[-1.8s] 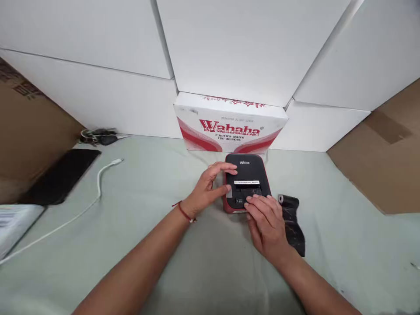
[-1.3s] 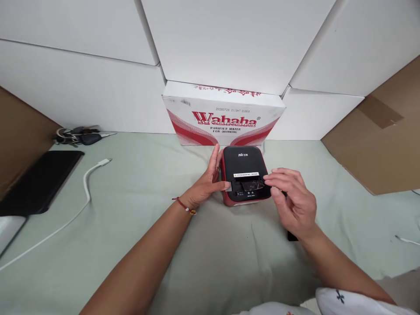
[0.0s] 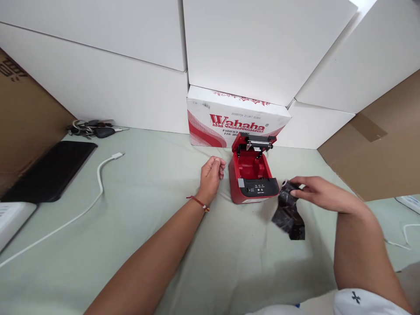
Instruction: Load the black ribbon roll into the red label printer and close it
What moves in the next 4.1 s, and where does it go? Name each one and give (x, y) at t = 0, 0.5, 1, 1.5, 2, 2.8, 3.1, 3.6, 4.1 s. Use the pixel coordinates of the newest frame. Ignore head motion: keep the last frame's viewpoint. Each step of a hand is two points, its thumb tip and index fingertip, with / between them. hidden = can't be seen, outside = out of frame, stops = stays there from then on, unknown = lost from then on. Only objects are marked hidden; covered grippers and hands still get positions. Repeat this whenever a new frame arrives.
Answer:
black ribbon roll: (285, 201) (271, 223) stops
black ribbon roll: (298, 229) (292, 207) (292, 197) (256, 171) (248, 168) (252, 171) (252, 172) (256, 185) (256, 185)
left hand: (221, 156)/(224, 165) (225, 163)/(225, 169) (228, 164)/(228, 169) (229, 162)/(228, 170) (229, 163)/(228, 170) (231, 136)/(231, 131) (239, 139)/(247, 143) (238, 176)/(249, 176) (247, 184)/(237, 146)
right hand: (288, 190)/(284, 190) (294, 194)/(285, 188) (293, 189)/(284, 183) (262, 169)/(251, 162) (251, 165)/(244, 160) (256, 202)/(249, 188) (262, 206)/(255, 193) stops

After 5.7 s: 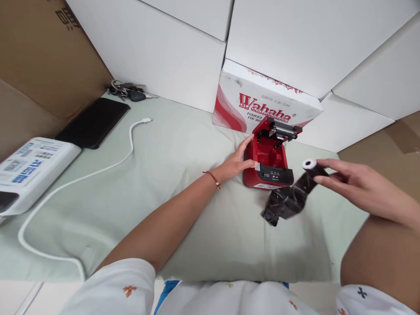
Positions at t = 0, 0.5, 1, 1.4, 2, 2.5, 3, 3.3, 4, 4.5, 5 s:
red and black label printer: (268, 159) (269, 159) (269, 160) (268, 160) (268, 159) (266, 157) (271, 159) (278, 160) (279, 160) (277, 160) (275, 160)
black ribbon roll: (270, 216) (270, 216) (309, 193) (269, 160) (269, 155) (267, 158) (273, 159) (274, 159) (274, 172) stops
black ribbon roll: (307, 178) (304, 210) (306, 215) stops
left hand: (258, 163)/(255, 134) (258, 163)/(256, 134) (258, 163)/(256, 135) (259, 163)/(257, 135) (259, 163)/(256, 136) (258, 163)/(257, 136) (259, 162)/(256, 135) (273, 112)/(273, 105) (266, 153)/(271, 153) (264, 166)/(258, 125) (258, 165)/(252, 126)
right hand: (313, 176)/(304, 167) (298, 186)/(293, 182) (310, 190)/(294, 181) (274, 156)/(270, 150) (268, 153)/(264, 144) (269, 170)/(263, 163) (276, 197)/(269, 180) stops

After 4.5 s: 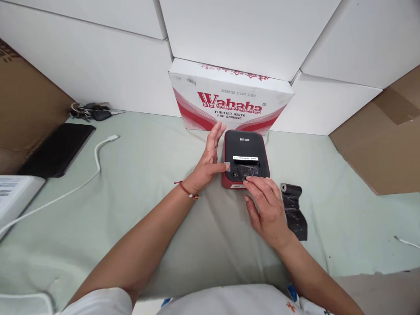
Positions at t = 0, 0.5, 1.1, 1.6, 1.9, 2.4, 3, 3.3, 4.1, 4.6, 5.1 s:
black ribbon roll: (245, 171) (245, 171) (243, 158) (272, 161) (272, 214) (269, 230) stops
black ribbon roll: (293, 207) (293, 207) (293, 207) (293, 207) (293, 207) (293, 202) (284, 186) (244, 161) (238, 170) (249, 181) (249, 181)
left hand: (233, 167)/(223, 123) (230, 165)/(222, 125) (229, 166)/(226, 130) (229, 165)/(227, 133) (229, 163)/(230, 134) (228, 167)/(229, 138) (216, 178)/(224, 176) (233, 203)/(255, 188) (237, 204)/(256, 188) (236, 202)/(256, 187) (220, 156)/(230, 148)
right hand: (250, 196)/(241, 181) (251, 195)/(240, 180) (247, 152)/(242, 147) (280, 154)/(272, 146) (279, 200)/(274, 196) (293, 188)/(284, 182) (288, 182)/(272, 171) (249, 155)/(243, 147) (245, 117)/(245, 109) (252, 164)/(245, 156) (253, 171)/(244, 162)

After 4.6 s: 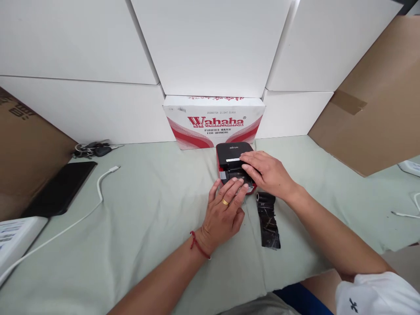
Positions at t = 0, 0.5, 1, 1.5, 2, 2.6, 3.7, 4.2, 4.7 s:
red and black label printer: (236, 167) (238, 170) (237, 168) (236, 176) (234, 185) stops
black ribbon roll: (237, 176) (237, 176) (237, 176) (237, 176) (237, 176) (237, 176) (234, 184) (295, 204) (295, 209)
left hand: (236, 206)/(249, 185) (213, 164)/(221, 157) (222, 172)/(208, 149) (218, 168)/(222, 153) (220, 193)/(211, 158) (218, 194)/(198, 158) (220, 194)/(208, 160) (202, 177)/(206, 188) (207, 192)/(209, 195)
right hand: (243, 167)/(236, 162) (245, 173)/(236, 167) (250, 175)/(239, 168) (252, 166)/(241, 155) (250, 215)/(237, 197) (247, 215)/(231, 209) (236, 179)/(234, 175) (294, 190)/(293, 188) (269, 207)/(261, 203)

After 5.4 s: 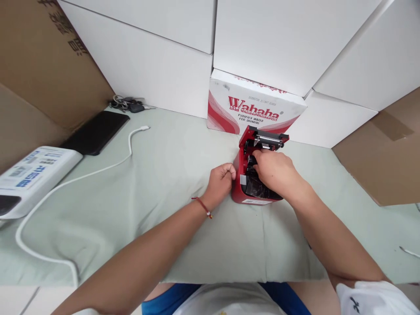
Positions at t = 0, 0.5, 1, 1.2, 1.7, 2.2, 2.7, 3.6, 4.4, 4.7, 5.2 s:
black ribbon roll: (254, 166) (256, 169) (263, 168) (264, 171) (260, 184) (260, 184) (260, 184) (256, 171) (275, 218) stops
black ribbon roll: (309, 214) (309, 214) (309, 214) (309, 214) (309, 214) (309, 214) (309, 214) (309, 214) (309, 214) (309, 211) (291, 190)
left hand: (231, 177)/(233, 180) (229, 173)/(232, 173) (245, 123)/(251, 127) (248, 129)/(255, 140) (249, 177)/(250, 175) (246, 180)/(238, 139) (245, 179)/(239, 145) (245, 179)/(237, 142) (243, 177)/(241, 146) stops
right hand: (258, 164)/(254, 161) (261, 197)/(250, 188) (266, 206)/(257, 193) (267, 207)/(257, 193) (268, 207)/(257, 194) (267, 207)/(258, 197) (268, 207)/(258, 195) (257, 171)/(252, 167) (298, 184)/(294, 182) (305, 197)/(297, 191) (296, 184)/(282, 179)

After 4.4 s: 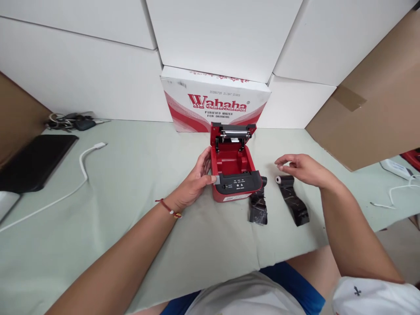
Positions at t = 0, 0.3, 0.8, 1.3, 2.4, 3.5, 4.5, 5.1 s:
black ribbon roll: (291, 196) (291, 193) (261, 180) (233, 169) (225, 165) (236, 165) (244, 181) (244, 181)
left hand: (218, 176)/(213, 144) (218, 177)/(215, 144) (219, 177)/(215, 144) (219, 177)/(215, 144) (219, 178)/(215, 145) (211, 117)/(222, 121) (222, 179)/(203, 138) (223, 178)/(205, 143)
right hand: (276, 169)/(273, 168) (285, 181)/(279, 176) (267, 172)/(255, 169) (234, 165)/(232, 165) (233, 181)/(225, 176) (255, 195)/(238, 190) (262, 153)/(251, 146) (250, 151)/(237, 154)

